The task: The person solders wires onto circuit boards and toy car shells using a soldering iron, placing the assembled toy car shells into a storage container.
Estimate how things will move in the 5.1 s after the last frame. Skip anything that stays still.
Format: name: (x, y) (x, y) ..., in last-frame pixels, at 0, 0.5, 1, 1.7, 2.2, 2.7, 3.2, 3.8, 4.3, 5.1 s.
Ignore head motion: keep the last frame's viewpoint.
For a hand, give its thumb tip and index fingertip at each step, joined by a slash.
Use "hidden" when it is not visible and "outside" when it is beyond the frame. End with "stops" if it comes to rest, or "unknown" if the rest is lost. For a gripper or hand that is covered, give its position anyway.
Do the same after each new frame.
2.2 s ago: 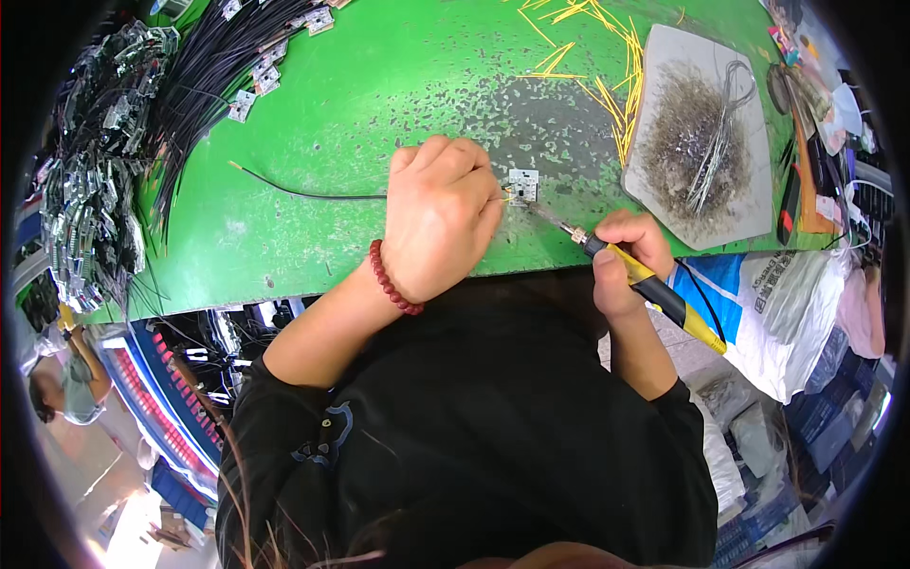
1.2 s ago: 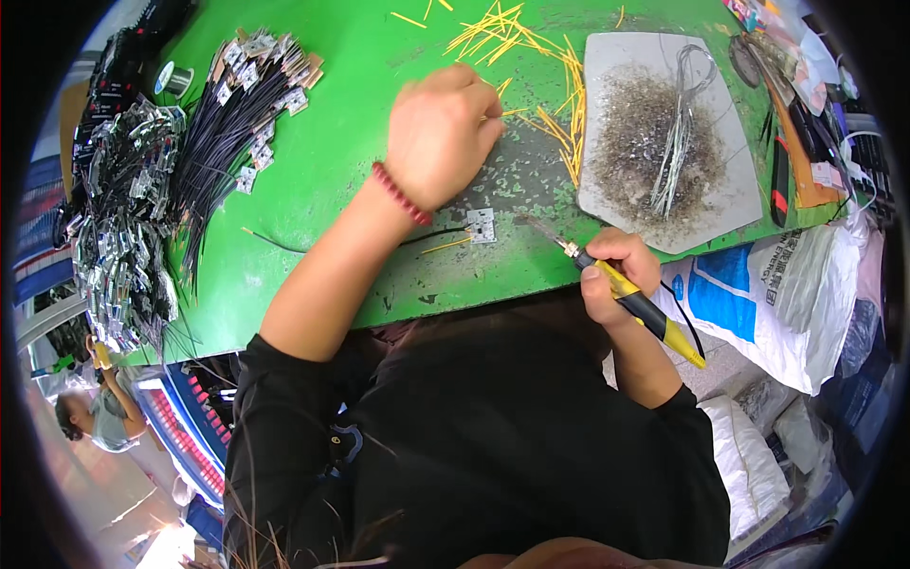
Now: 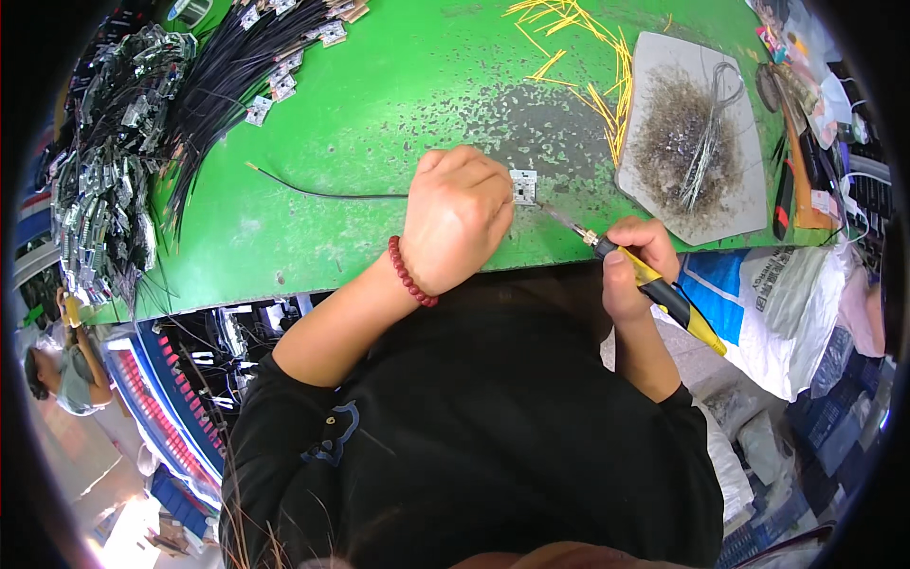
yellow and black soldering iron: (648, 282) (630, 283) (615, 242) (624, 229) (618, 225) (612, 228) (741, 242) (653, 263) (614, 217) (609, 236)
silver strips with thin black wires: hidden hidden hidden hidden hidden hidden (84, 100) (595, 46) (271, 16) (267, 171)
left hand: (503, 198)/(502, 200) (503, 197)/(504, 200) (499, 200)/(493, 200) (120, 220)/(116, 219) (77, 216)/(75, 218) (54, 258)/(54, 252) unknown
right hand: (608, 252)/(615, 238) (583, 251)/(595, 239) (562, 202)/(570, 167) (586, 178)/(584, 149) (583, 178)/(581, 152) (569, 175)/(567, 150) (655, 154)/(715, 109) (573, 171)/(651, 147) (581, 169)/(585, 147) (555, 194)/(571, 169)

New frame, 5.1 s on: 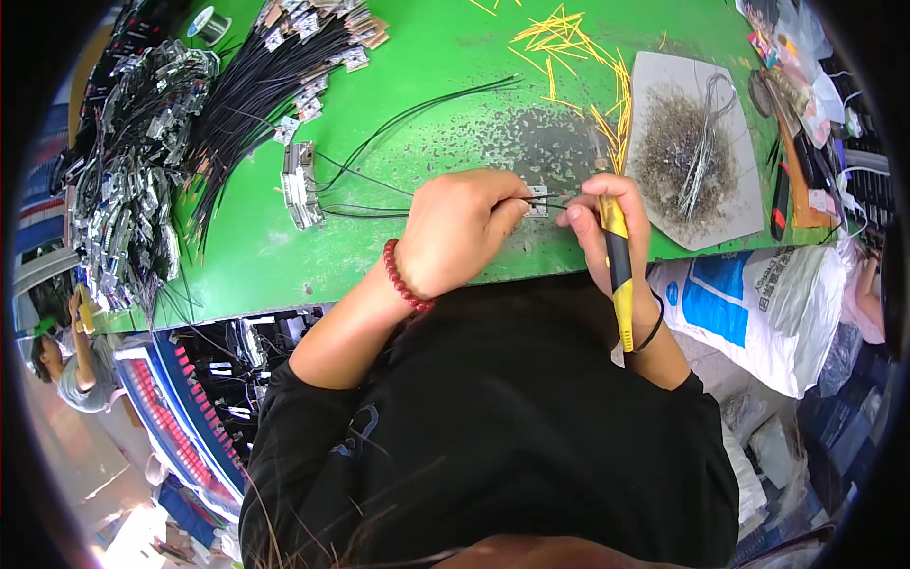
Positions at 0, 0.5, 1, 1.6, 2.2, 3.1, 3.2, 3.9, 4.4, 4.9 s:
yellow and black soldering iron: (616, 245) (615, 246) (613, 260) (611, 251) (620, 260) (726, 302) (744, 307) (734, 301) (657, 264) (650, 264)
silver strips with thin black wires: (301, 185) (305, 176) (305, 178) (316, 175) (325, 175) (324, 172) (329, 169) (334, 172) (307, 176) (307, 175)
left hand: (520, 207)/(520, 198) (520, 211)/(521, 204) (538, 216)/(533, 210) (544, 226)/(540, 221) (538, 224)/(537, 219) (525, 209)/(530, 205) (526, 208)/(531, 204) (517, 208)/(519, 204) (528, 203)/(526, 200) (531, 202)/(528, 202)
right hand: (565, 208)/(579, 185) (568, 209)/(594, 180) (565, 220)/(591, 196) (559, 217)/(584, 184) (571, 221)/(594, 196) (725, 276)/(699, 231) (738, 276)/(730, 249) (723, 272)/(725, 265) (623, 240)/(629, 231) (614, 243)/(626, 232)

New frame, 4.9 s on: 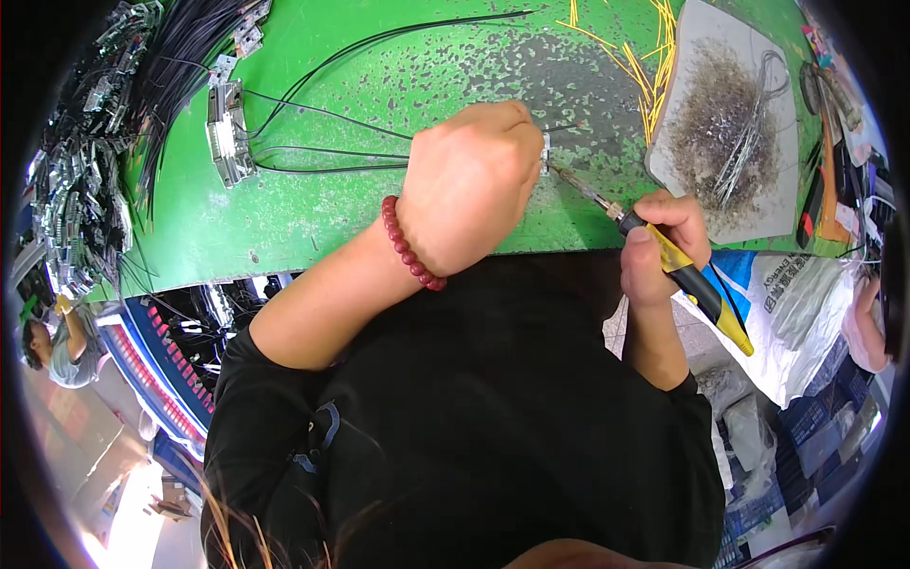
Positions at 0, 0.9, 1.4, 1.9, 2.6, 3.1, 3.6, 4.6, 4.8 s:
yellow and black soldering iron: (671, 262) (673, 266) (670, 271) (669, 266) (685, 267) (623, 182) (645, 227) (627, 223) (663, 242)
left hand: (526, 158)/(522, 157) (527, 157)/(523, 156) (527, 157)/(518, 164) (528, 160)/(524, 156) (527, 157)/(523, 153) (526, 159)/(519, 155) (541, 149)/(535, 140) (537, 171)/(530, 166) (528, 157)/(525, 153)
right hand: (632, 227)/(646, 213) (638, 227)/(652, 213) (620, 223)/(636, 211) (623, 223)/(635, 211) (662, 236)/(684, 207) (580, 142)/(598, 102) (584, 157)/(626, 128) (568, 168)/(603, 120) (623, 168)/(639, 126)

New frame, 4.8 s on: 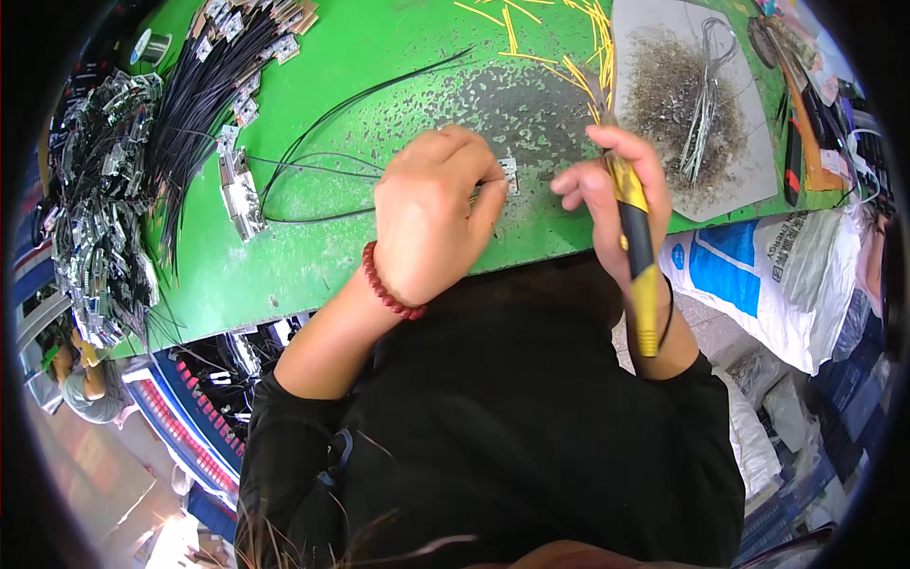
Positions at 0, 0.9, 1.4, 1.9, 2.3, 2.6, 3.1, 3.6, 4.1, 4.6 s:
yellow and black soldering iron: (631, 228) (651, 242) (654, 238) (651, 239) (657, 241) (652, 233) (643, 230) (630, 212) (591, 128) (601, 159)
left hand: (493, 179)/(488, 176) (492, 173)/(490, 175) (493, 171)/(491, 173) (495, 172)/(488, 174) (497, 171)/(489, 175) (494, 167)/(487, 171) (436, 63)/(427, 54) (435, 69)/(428, 62) (463, 90)/(447, 86) (478, 145)/(473, 136)
right hand: (578, 168)/(585, 128) (595, 222)/(609, 201) (602, 220)/(617, 199) (597, 222)/(610, 200) (605, 222)/(619, 201) (601, 212)/(613, 193) (607, 208)/(624, 164) (575, 159)/(578, 128) (512, 92)/(522, 41) (502, 99)/(515, 45)

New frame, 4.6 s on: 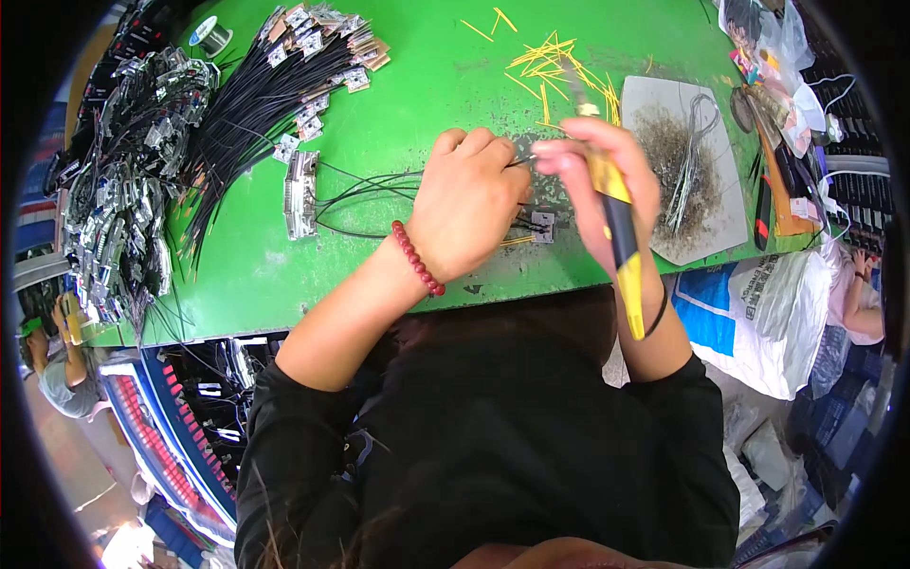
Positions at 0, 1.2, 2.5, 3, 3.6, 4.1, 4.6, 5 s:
yellow and black soldering iron: (614, 211) (614, 240) (659, 282) (717, 315) (710, 309) (712, 312) (642, 291) (635, 293)
silver strips with thin black wires: (301, 193) (309, 190) (316, 187) (336, 185) (343, 185) (335, 185) (317, 187) (317, 185)
left hand: (519, 195)/(516, 187) (529, 220)/(523, 221) (522, 228)/(523, 226) (516, 229)/(517, 227) (516, 229)/(515, 226) (514, 229)/(514, 228) (523, 229)/(521, 227) (522, 230)/(521, 228)
right hand: (548, 161)/(565, 124) (554, 214)/(577, 167) (633, 257)/(635, 213) (702, 283)/(707, 274) (692, 276)/(698, 271) (696, 279)/(700, 271) (604, 267)/(614, 259) (597, 275)/(608, 263)

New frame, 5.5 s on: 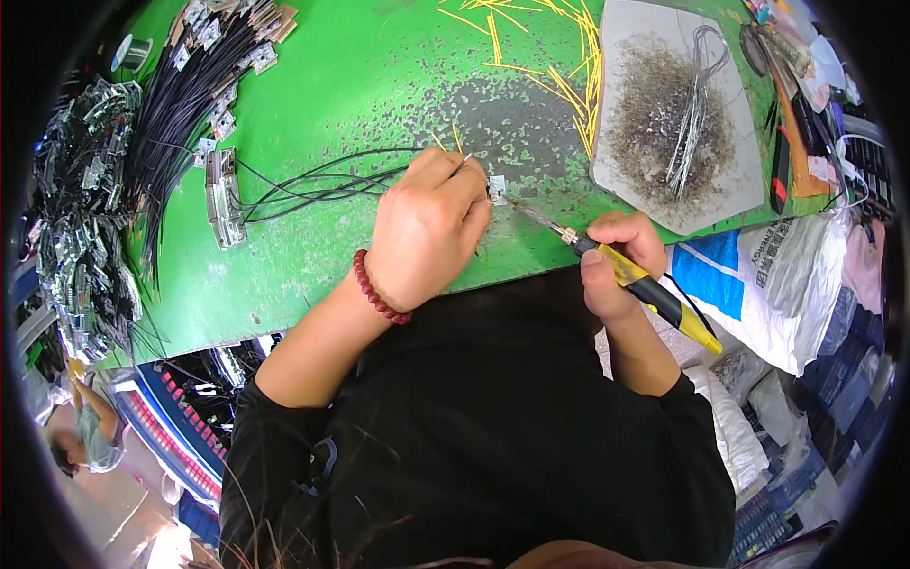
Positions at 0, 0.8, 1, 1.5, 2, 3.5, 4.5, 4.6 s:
yellow and black soldering iron: (631, 279) (631, 274) (632, 270) (631, 273) (639, 274) (561, 218) (575, 216) (569, 218)
left hand: (479, 200)/(476, 193) (475, 195)/(470, 187) (478, 192)/(469, 184) (480, 192)/(468, 186) (479, 188)/(466, 185) (489, 181)/(476, 177) (480, 193)/(470, 185) (480, 194)/(470, 186)
right hand: (582, 254)/(595, 237) (578, 243)/(592, 230) (579, 242)/(592, 229) (576, 244)/(591, 230) (588, 244)/(602, 227) (513, 168)/(529, 134) (513, 177)/(519, 140) (514, 177)/(520, 139)

